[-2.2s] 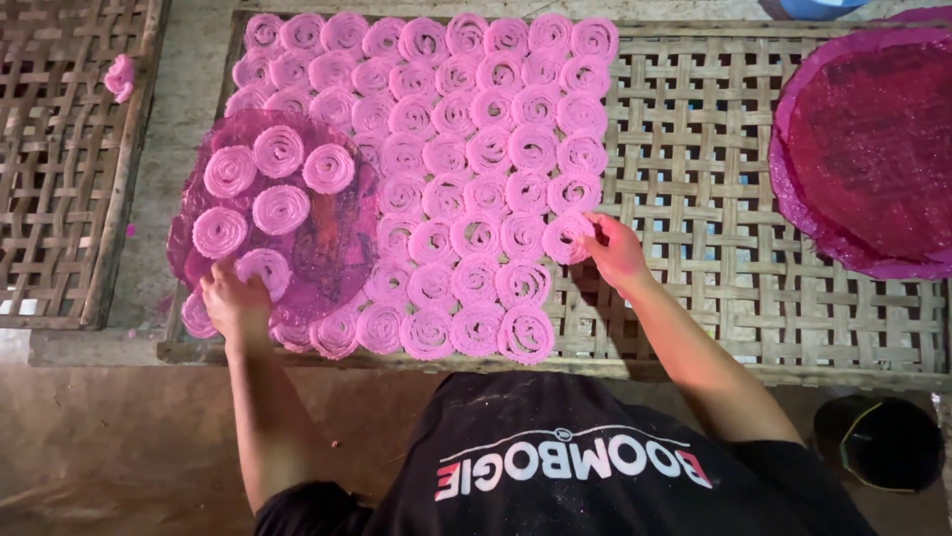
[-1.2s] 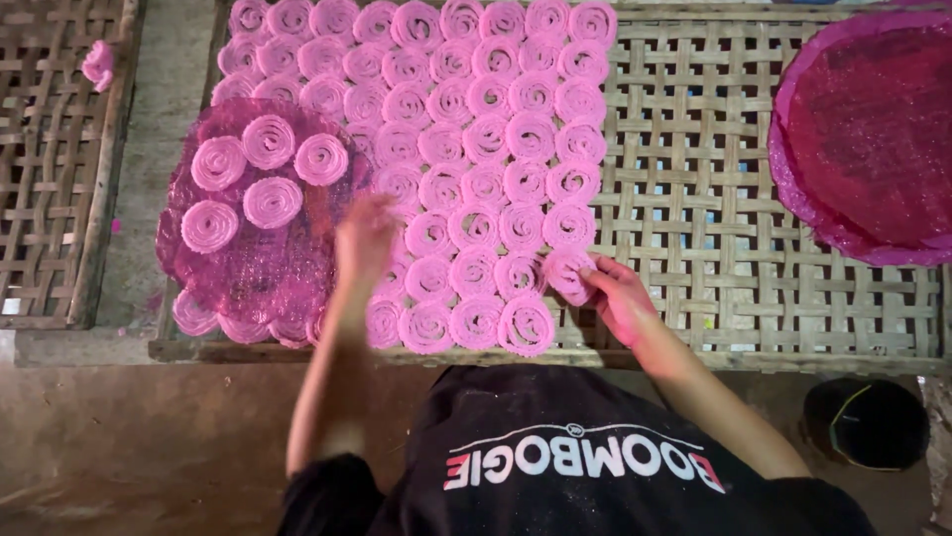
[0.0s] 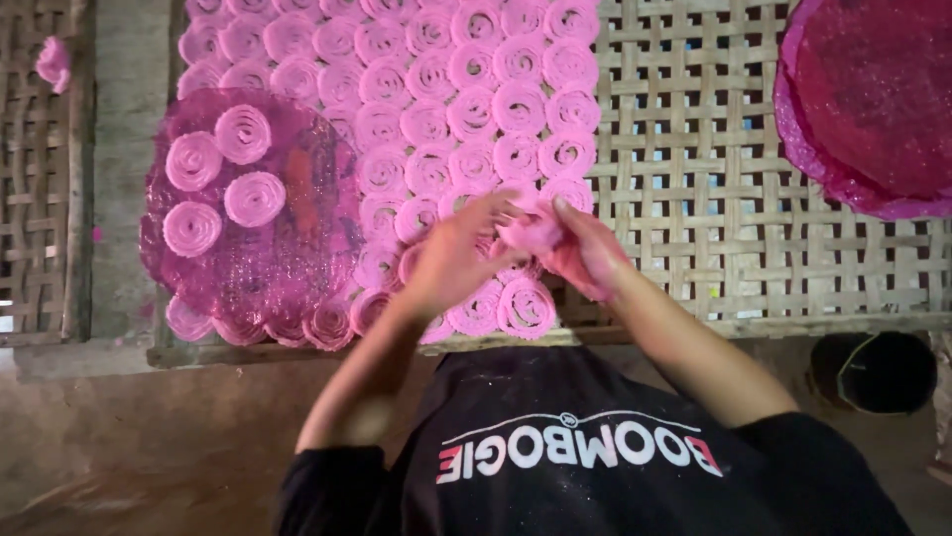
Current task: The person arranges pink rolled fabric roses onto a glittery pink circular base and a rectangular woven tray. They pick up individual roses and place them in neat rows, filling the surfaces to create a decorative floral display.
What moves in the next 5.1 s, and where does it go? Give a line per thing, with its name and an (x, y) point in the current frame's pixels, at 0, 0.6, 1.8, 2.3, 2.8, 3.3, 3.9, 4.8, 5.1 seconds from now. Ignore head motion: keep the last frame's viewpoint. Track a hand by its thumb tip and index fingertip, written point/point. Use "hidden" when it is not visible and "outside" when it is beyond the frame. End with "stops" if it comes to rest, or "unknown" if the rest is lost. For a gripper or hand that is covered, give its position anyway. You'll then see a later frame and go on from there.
round magenta mesh sheet: (253, 205) (253, 205) (589, 179) (629, 176) stops
pink rolled rose: (530, 229) (547, 296) hidden hidden hidden hidden hidden hidden hidden
pink rolled rose: (242, 134) (242, 134) (697, 73) (721, 82) outside outside outside stops
pink rolled rose: (193, 161) (193, 161) (565, 101) (580, 113) (607, 95) (645, 57) outside outside outside
pink rolled rose: (190, 228) (190, 228) (539, 176) (568, 175) (568, 175) (568, 175) (568, 175) (655, 101) outside
pink rolled rose: (254, 198) (254, 198) (586, 171) (620, 186) stops
left hand: (519, 255)/(510, 195) (400, 237)/(392, 216) (626, 205)/(625, 173) (561, 142)/(542, 126) (578, 108)/(564, 95) (600, 86)/(582, 70) (697, 24)/outside (625, 131)/(613, 119) (681, 149)/(676, 121)
right hand: (564, 203)/(534, 208) (555, 290)/(554, 270) (768, 125)/(765, 101) (656, 155)/(646, 138) outside outside outside (656, 60)/(631, 93) (732, 0)/outside

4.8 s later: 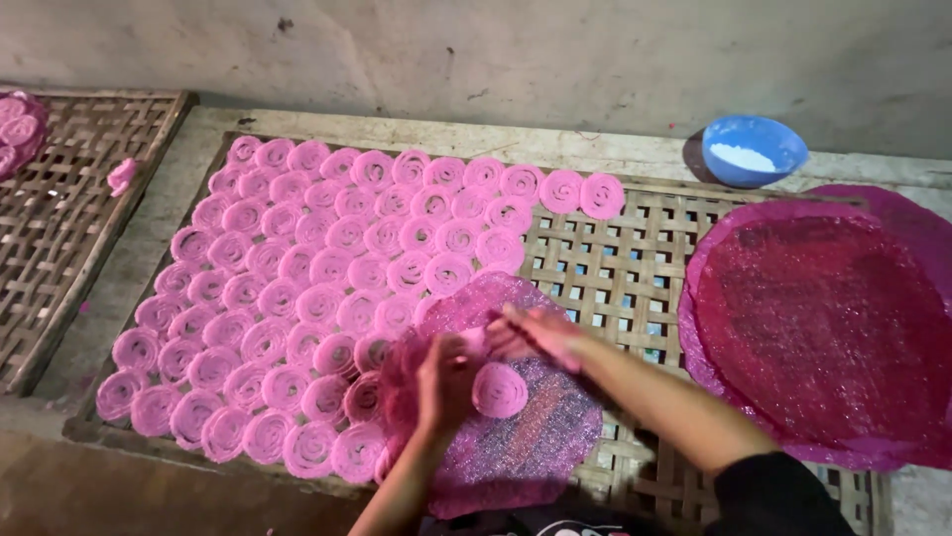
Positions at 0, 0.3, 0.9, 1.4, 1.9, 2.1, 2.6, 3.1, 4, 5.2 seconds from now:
round magenta mesh sheet: (494, 395) (494, 395) (494, 395) (494, 395) (494, 395) (494, 395) (490, 389) (802, 271) hidden hidden
pink rolled rose: (473, 344) (589, 268) (635, 199) (644, 205) (644, 205) (644, 205) (644, 205) (644, 205) hidden hidden
pink rolled rose: (498, 390) (498, 390) (495, 387) (563, 342) (677, 194) (676, 197) (656, 192) (656, 192) hidden hidden
left hand: (476, 357)/(469, 345) (514, 384)/(510, 359) (478, 388)/(470, 374) (554, 361)/(547, 339) (473, 383)/(467, 364) (445, 388)/(437, 371) (439, 390)/(435, 374) (424, 387)/(421, 373) (186, 524)/(179, 511) outside
right hand: (520, 302)/(502, 323) (602, 265)/(598, 259) (642, 199)/(651, 195) (574, 326)/(564, 331) (674, 195)/(678, 186) (680, 196)/(698, 179) (567, 328)/(575, 320) (897, 314)/(918, 320) (179, 507)/(157, 488) outside

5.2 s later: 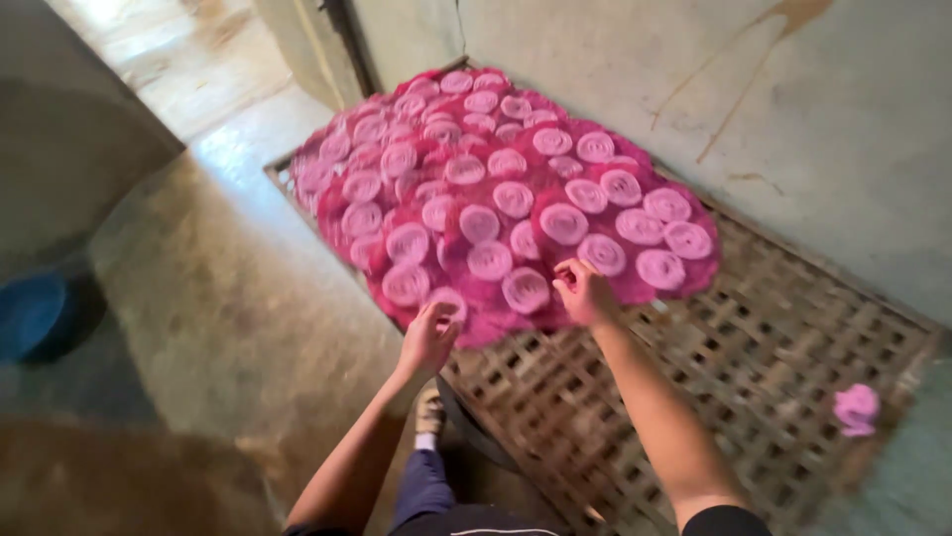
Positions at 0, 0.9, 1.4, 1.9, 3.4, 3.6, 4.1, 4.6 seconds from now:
round magenta mesh sheet: (628, 235) (543, 275) (519, 264) (483, 271) (512, 235) (508, 237) (470, 182) (482, 181)
pink rolled rose: (687, 240) (687, 240) (575, 268) (534, 244) (554, 231) (552, 236) (539, 180) (546, 178)
pink rolled rose: (666, 205) (666, 205) (566, 224) (513, 209) (549, 189) (551, 195) (528, 144) (539, 148)
pink rolled rose: (620, 188) (620, 188) (533, 204) (482, 199) (528, 175) (528, 181) (493, 132) (501, 135)
pink rolled rose: (660, 270) (660, 270) (541, 301) (503, 289) (521, 267) (523, 273) (510, 220) (518, 220)
left hand: (458, 322)/(454, 303) (473, 213)/(469, 202) (456, 205)/(450, 195) (405, 203)/(405, 192) (447, 156)/(452, 152) (447, 171)/(448, 156) (426, 134)/(427, 122) (439, 136)/(438, 122)
right hand: (559, 275)/(563, 264) (495, 279)/(502, 261) (582, 303)/(603, 295) (548, 286)/(554, 276) (550, 259)/(562, 266) (549, 258)/(565, 264) (539, 198)/(550, 201) (544, 191)/(553, 204)

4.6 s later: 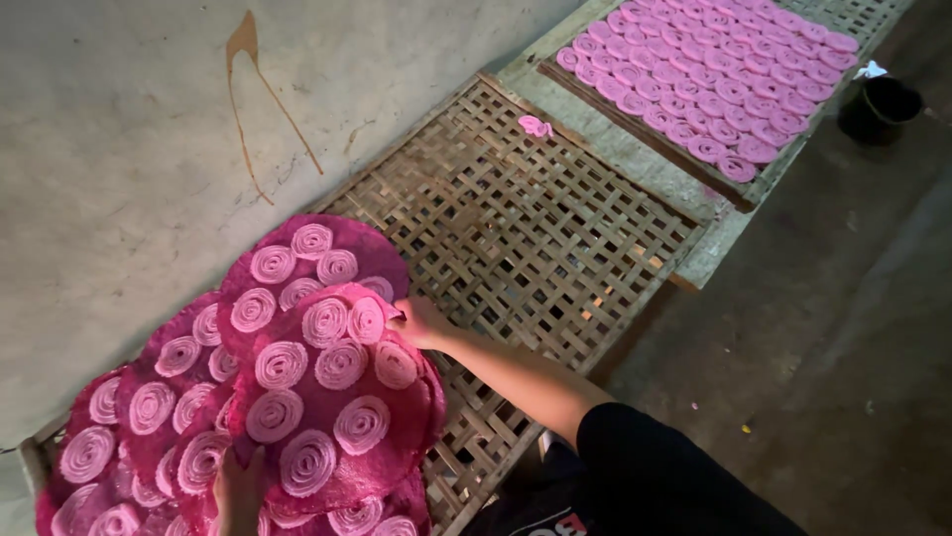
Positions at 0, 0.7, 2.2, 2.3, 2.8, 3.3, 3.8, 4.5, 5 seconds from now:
round magenta mesh sheet: (335, 395) (341, 409) (579, 327) (584, 331) (541, 335) (503, 355) (473, 345) (724, 211) outside
pink rolled rose: (366, 320) (378, 321) (592, 284) (592, 284) (592, 284) (536, 299) (519, 292) (707, 170) outside
pink rolled rose: (326, 322) (348, 318) (547, 272) (547, 272) (547, 272) (493, 291) (475, 281) (654, 161) (939, 23)
pink rolled rose: (281, 365) (314, 352) (495, 301) (495, 301) (495, 301) (446, 321) (426, 309) (616, 185) (910, 35)
pink rolled rose: (394, 363) (400, 377) (604, 335) (604, 335) (604, 335) (554, 347) (534, 344) (731, 221) outside
left hand: (266, 435)/(240, 436) (276, 431)/(261, 420) (511, 419)/(503, 414) (509, 418)/(500, 413) (464, 401)/(456, 406) (429, 420)/(421, 420) (399, 414)/(390, 409) (575, 220)/(570, 210) (868, 56)/(867, 52)
right hand: (387, 322)/(401, 318) (398, 329)/(398, 327) (727, 173)/(738, 155) (726, 177)/(742, 157) (608, 247)/(614, 227) (527, 271)/(530, 254) (502, 269)/(505, 269) (771, 173)/(753, 171) outside

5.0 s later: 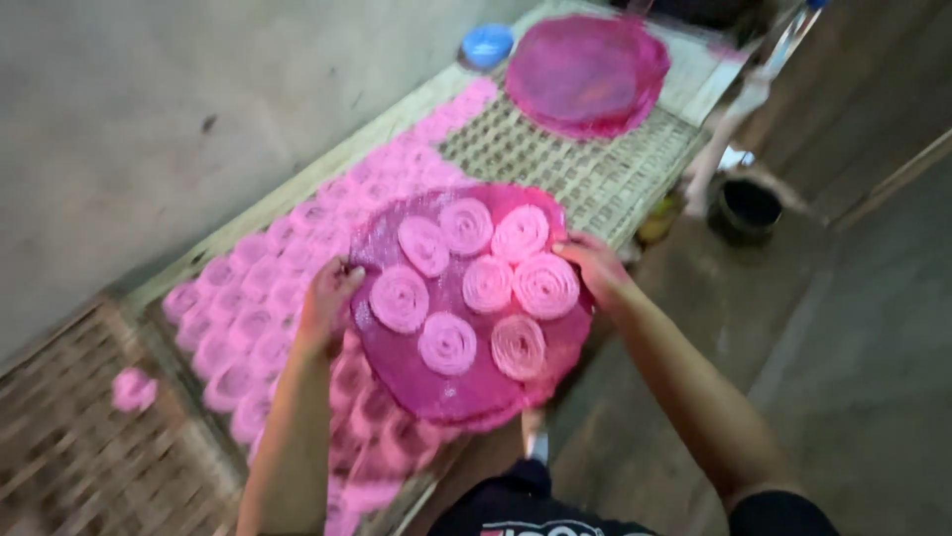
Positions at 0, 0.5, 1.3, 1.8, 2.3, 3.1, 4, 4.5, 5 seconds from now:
round magenta mesh sheet: (583, 70) (583, 70) (527, 120) (580, 110) (576, 120) (657, 122) (671, 119) stops
stack of magenta mesh sheets: (586, 119) (586, 119) (529, 167) (590, 149) (589, 147) (665, 135) (676, 126) stops
round magenta mesh sheet: (469, 302) (632, 184) (619, 183) (658, 130) stops
pink rolled rose: (521, 234) (649, 150) (598, 153) (598, 153) (598, 153) (598, 153) (581, 164) (590, 142) (610, 160)
pink rolled rose: (466, 226) (599, 149) (575, 165) (575, 165) (575, 165) (575, 165) (565, 178) (562, 181) (569, 194)
pink rolled rose: (424, 246) (581, 160) (607, 152) stops
pink rolled rose: (546, 284) (688, 171) (687, 99) stops
left hand: (363, 278)/(366, 271) (532, 203)/(528, 196) (521, 262)/(506, 256) (592, 213)/(587, 207) (704, 157)/(689, 164) (708, 143)/(701, 141) (554, 193)/(542, 196) (553, 196)/(542, 198) (561, 202)/(547, 203)
right hand: (556, 248)/(549, 240) (685, 153)/(674, 158) (606, 62)/(611, 54) (663, 72)/(673, 58) (670, 86)/(694, 83) (744, 93)/(757, 86) (575, 151)/(574, 158) (599, 155)/(583, 144) (617, 179)/(605, 166)

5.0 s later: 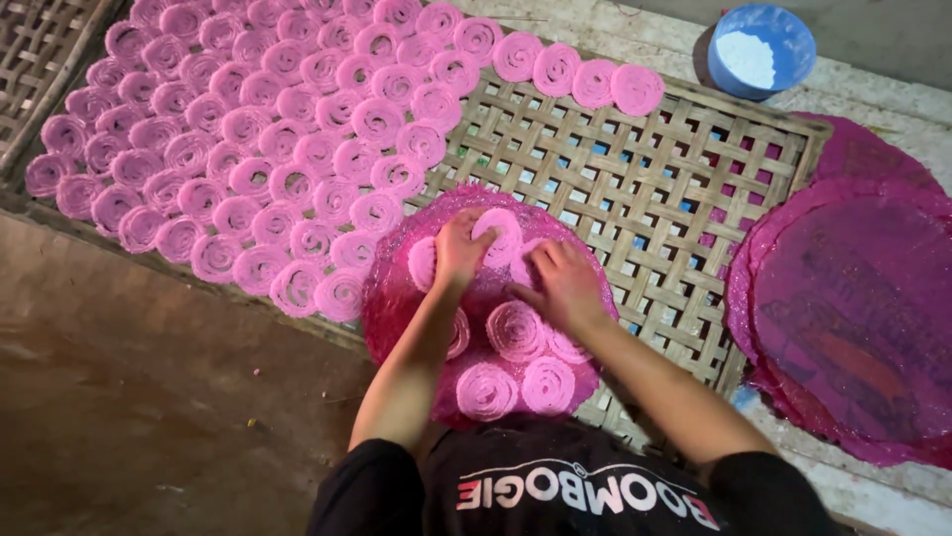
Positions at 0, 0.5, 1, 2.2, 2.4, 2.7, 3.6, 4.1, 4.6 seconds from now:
pink rolled rose: (530, 264) (562, 266) (660, 148) (707, 45) stops
pink rolled rose: (495, 237) (484, 236) (488, 207) (741, 81) (724, 71) (722, 67) (759, 57) stops
pink rolled rose: (425, 264) (425, 264) (425, 264) (425, 264) (452, 246) (453, 245) (770, 96) (782, 83) (782, 78)
pink rolled rose: (568, 339) (568, 339) (568, 339) (568, 339) (568, 339) (568, 339) (620, 307) (614, 312) (676, 288)
left hand: (495, 233)/(489, 217) (477, 229)/(470, 213) (481, 209)/(477, 189) (521, 197)/(534, 178) (427, 248)/(418, 229) (429, 256)/(412, 238) (599, 307)/(611, 271) (598, 305)/(596, 289) (661, 288)/(648, 287)
right hand: (519, 288)/(530, 261) (556, 277)/(561, 267) (678, 140)/(673, 137) (747, 84)/(742, 75) (729, 71)/(728, 68) (728, 72)/(743, 52) (760, 107)/(759, 98) (778, 88)/(823, 59) (777, 89)/(780, 84)

